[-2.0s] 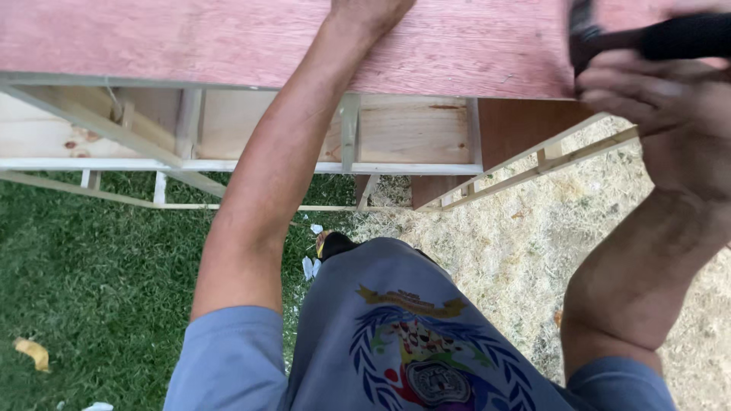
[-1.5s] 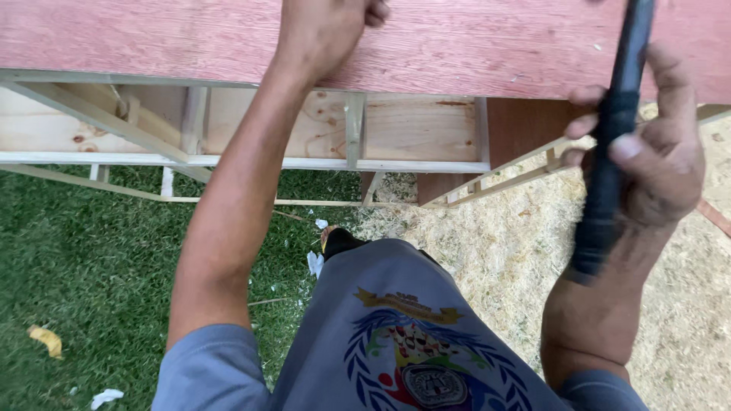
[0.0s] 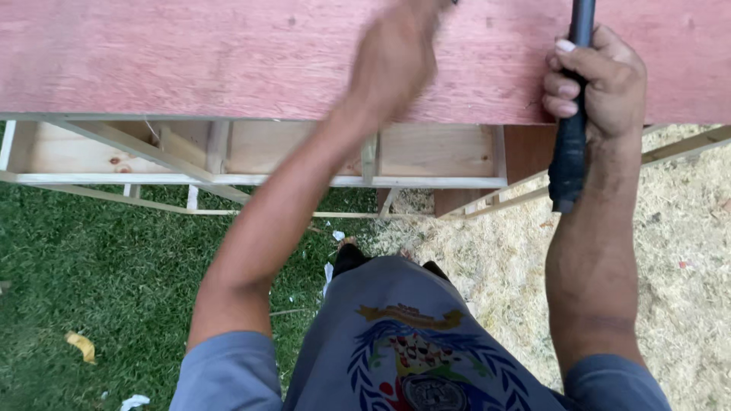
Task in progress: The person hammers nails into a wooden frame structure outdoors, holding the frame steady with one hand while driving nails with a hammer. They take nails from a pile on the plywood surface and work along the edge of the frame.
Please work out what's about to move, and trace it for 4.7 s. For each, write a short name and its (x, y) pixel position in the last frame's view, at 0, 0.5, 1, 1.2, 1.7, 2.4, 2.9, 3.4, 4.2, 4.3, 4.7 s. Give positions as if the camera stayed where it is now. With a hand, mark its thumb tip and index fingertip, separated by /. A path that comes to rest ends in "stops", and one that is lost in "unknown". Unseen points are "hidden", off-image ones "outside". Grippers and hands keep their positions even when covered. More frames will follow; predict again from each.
claw hammer with black grip: (579, 46) (564, 50) (585, 62) (600, 82) (554, 111) (525, 130) (509, 138) (600, 111) (493, 137) (548, 96) (530, 94)
left hand: (421, 26)/(447, 3) outside/(420, 11) (372, 39)/(366, 50) (365, 55)/(363, 55) (342, 60)/(352, 57) (397, 89)/(399, 88) (398, 95)/(404, 93) (400, 91)/(400, 92) (370, 85)/(382, 59) (369, 90)/(382, 66) (369, 91)/(379, 65)
right hand: (563, 45)/(570, 48) (549, 55)/(556, 51) (593, 50)/(576, 57) (607, 86)/(588, 84) (543, 129)/(538, 125) (529, 140)/(519, 144) (500, 132)/(501, 152) (591, 134)/(567, 146) (484, 134)/(488, 154) (520, 100)/(512, 120) (507, 100)/(504, 117)

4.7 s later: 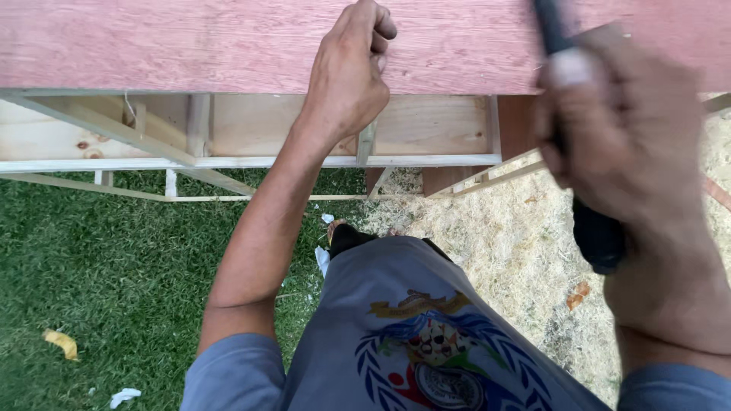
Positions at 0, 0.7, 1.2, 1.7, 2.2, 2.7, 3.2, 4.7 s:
claw hammer with black grip: (562, 57) (644, 171) (667, 250) (613, 239) (582, 144) (601, 32) (606, 36) (606, 36)
left hand: (369, 61)/(382, 31) (532, 133)/(511, 37) (598, 222)/(625, 211) (574, 217)/(613, 211) (475, 129)/(473, 125) (368, 109)/(362, 110) (348, 105)/(344, 108) (398, 142)/(394, 112)
right hand: (539, 64)/(529, 84) (658, 163)/(614, 178) (657, 235)/(631, 245) (586, 228)/(599, 230) (554, 136)/(572, 135) (560, 32)/(586, 24) (413, 136)/(415, 147) (401, 70)/(394, 77)

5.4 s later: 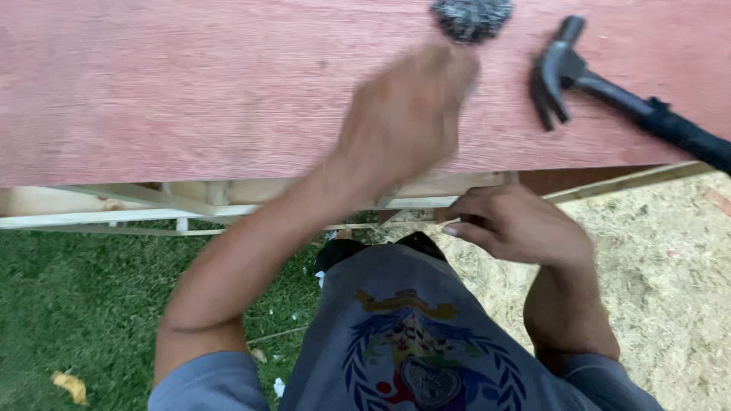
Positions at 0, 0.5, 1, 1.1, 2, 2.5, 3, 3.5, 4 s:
claw hammer with black grip: (645, 113) (640, 117) (646, 117) (647, 118) (566, 156) (547, 152) (520, 141) (480, 174) (519, 184)
left hand: (447, 106)/(457, 78) (441, 18)/(442, 17) (408, 29)/(408, 47) (403, 36)/(410, 55) (363, 134)/(370, 132) (356, 138)/(361, 134) (355, 139)/(370, 122) (338, 158)/(338, 135) (353, 157)/(343, 136)
right hand: (459, 225)/(460, 216) (579, 102)/(603, 91) (585, 103)/(608, 94) (587, 105)/(612, 96) (511, 168)/(536, 166) (507, 153)/(524, 148) (466, 150)/(486, 143) (483, 168)/(489, 157) (496, 166)/(509, 159)

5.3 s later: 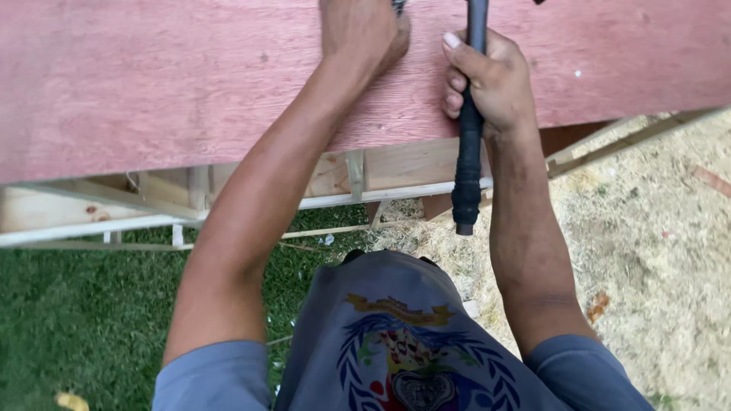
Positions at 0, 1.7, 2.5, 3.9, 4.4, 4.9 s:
claw hammer with black grip: (474, 74) (454, 89) (438, 93) (449, 77) (458, 78) (465, 53)
clump of steel nails: (397, 6) (227, 52) stops
left hand: (400, 11)/(386, 8) (339, 12)/(339, 16) (355, 51)/(347, 51) unknown
right hand: (451, 44)/(454, 52) (446, 38)/(436, 59) (398, 45)/(403, 76) (417, 22)/(426, 65) (438, 27)/(435, 65) outside/(436, 24)

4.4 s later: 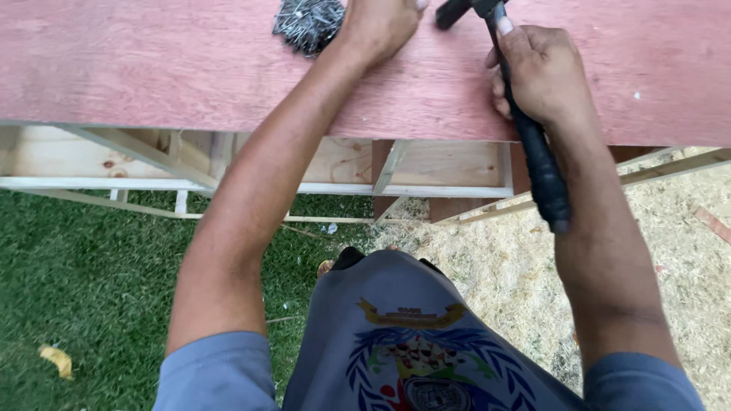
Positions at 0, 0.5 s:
claw hammer with black grip: (516, 86) (532, 62)
right hand: (507, 31)/(494, 69) outside/(507, 28)

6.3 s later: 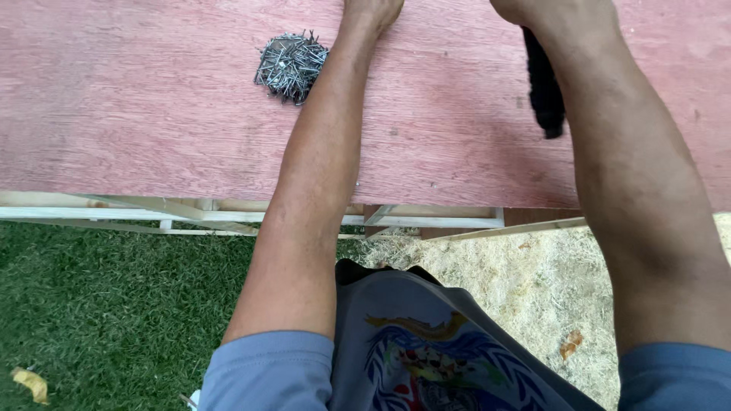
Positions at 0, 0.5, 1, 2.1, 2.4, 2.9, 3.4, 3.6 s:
claw hammer with black grip: hidden hidden (362, 105) (407, 163) (405, 164) (395, 179) (434, 202) (415, 206)
clump of steel nails: (291, 66) (239, 68) (155, 70) (166, 91) (170, 98) (170, 98) hidden hidden
small steel nail: hidden hidden hidden hidden (291, 113) (294, 137) (305, 151) (305, 153)

